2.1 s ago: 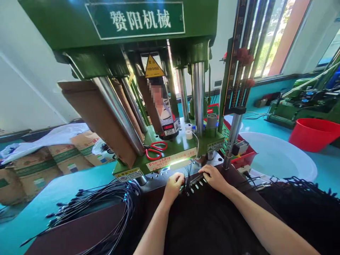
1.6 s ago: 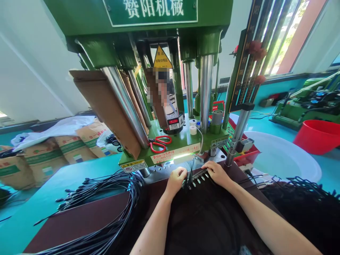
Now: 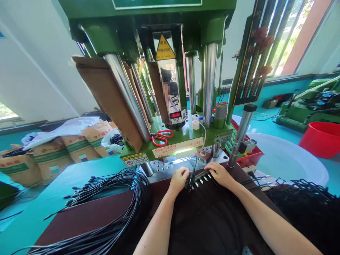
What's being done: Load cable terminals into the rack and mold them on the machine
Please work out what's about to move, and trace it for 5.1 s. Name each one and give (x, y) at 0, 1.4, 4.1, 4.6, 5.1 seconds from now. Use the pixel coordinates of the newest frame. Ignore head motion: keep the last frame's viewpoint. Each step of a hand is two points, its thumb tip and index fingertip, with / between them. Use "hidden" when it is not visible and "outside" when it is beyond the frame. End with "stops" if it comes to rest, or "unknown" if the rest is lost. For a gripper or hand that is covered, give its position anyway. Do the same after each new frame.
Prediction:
metal terminal rack bar: (199, 176) (195, 178) (195, 178) (195, 178) (190, 183)
metal terminal rack bar: hidden hidden (190, 157) (198, 168) (192, 170)
black cables with metal terminals: (203, 193) (202, 192) (202, 192) (202, 192) (198, 198)
black cables with molded plugs: (192, 173) (191, 172) (160, 221) (96, 187) hidden
left hand: (188, 171)/(190, 175) (188, 170)/(191, 174) (165, 215)/(170, 226) (97, 175)/(89, 180) (130, 180)/(124, 190)
right hand: (211, 169)/(204, 171) (180, 151)/(179, 150) (208, 146)/(208, 150) (219, 163)/(214, 162) (209, 171)/(205, 172)

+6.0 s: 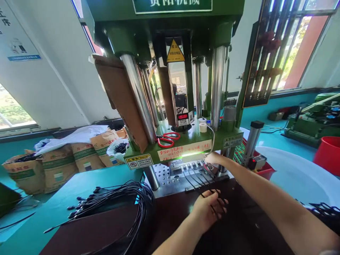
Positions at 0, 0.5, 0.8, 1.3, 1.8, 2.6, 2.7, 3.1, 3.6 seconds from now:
black cables with metal terminals: (203, 184) (196, 180) (197, 180) (196, 181) (195, 183) (196, 184) (196, 183) (195, 186) (195, 183)
left hand: (218, 194)/(218, 194) (194, 169)/(196, 170) (188, 167)/(190, 169) (176, 170)/(178, 167) (184, 165)/(181, 163) (187, 164)/(187, 163) (187, 165)/(188, 166) (186, 162)/(187, 162) (189, 165)/(187, 161)

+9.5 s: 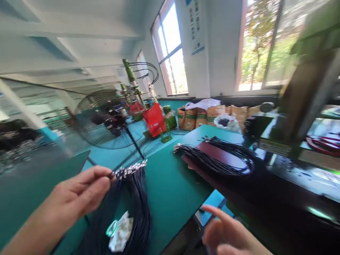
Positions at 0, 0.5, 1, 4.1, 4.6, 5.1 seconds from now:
single black cable: (110, 176) (197, 189) (336, 194) hidden hidden hidden
left hand: (108, 184)/(109, 177) (179, 137)/(183, 137) (190, 152)/(191, 151) unknown

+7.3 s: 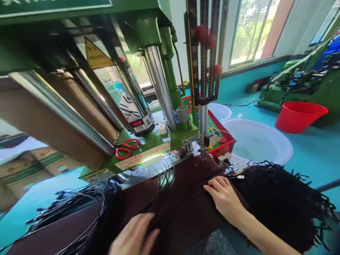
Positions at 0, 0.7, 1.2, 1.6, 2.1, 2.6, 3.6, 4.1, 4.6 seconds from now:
metal terminal rack bar: (166, 171) (166, 171) (166, 171) (166, 171) (168, 168) (193, 177) (203, 175) (195, 179) (198, 181)
bunch of black cables with silver terminals: (214, 178) (210, 184) (179, 231) (165, 227) (166, 200) (167, 202) (180, 198) (188, 200) (183, 199)
left hand: (166, 226)/(164, 207) (190, 199)/(193, 192) (191, 247)/(200, 234) (179, 215)/(188, 227) (173, 189)/(179, 195) (179, 191)/(180, 198) (188, 187)/(189, 192) (200, 197)/(197, 201) (192, 191)/(191, 197)
right hand: (211, 188)/(204, 188) (212, 193)/(202, 187) (173, 242)/(161, 248) (158, 196)/(152, 204) (185, 162)/(178, 160) (206, 192)/(202, 192) (209, 188)/(204, 178) (203, 193)/(198, 181) (204, 193)/(200, 180)

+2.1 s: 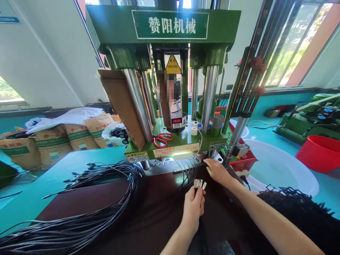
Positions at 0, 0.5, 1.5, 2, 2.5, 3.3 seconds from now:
metal terminal rack bar: (189, 168) (213, 183) (224, 183) (216, 184) (219, 187) (219, 191)
bunch of black cables with silver terminals: (200, 191) (201, 194) (207, 195) (214, 199) (212, 197) (205, 193)
left hand: (203, 185)/(204, 193) (208, 189)/(204, 196) (214, 189)/(212, 194) (224, 201)/(220, 204) (218, 193)/(215, 198) (209, 185)/(207, 192)
right hand: (208, 166)/(201, 162) (227, 199)/(223, 198) (234, 194)/(226, 185) (228, 198)/(220, 187) (229, 198)/(222, 187) (228, 200)/(220, 190)

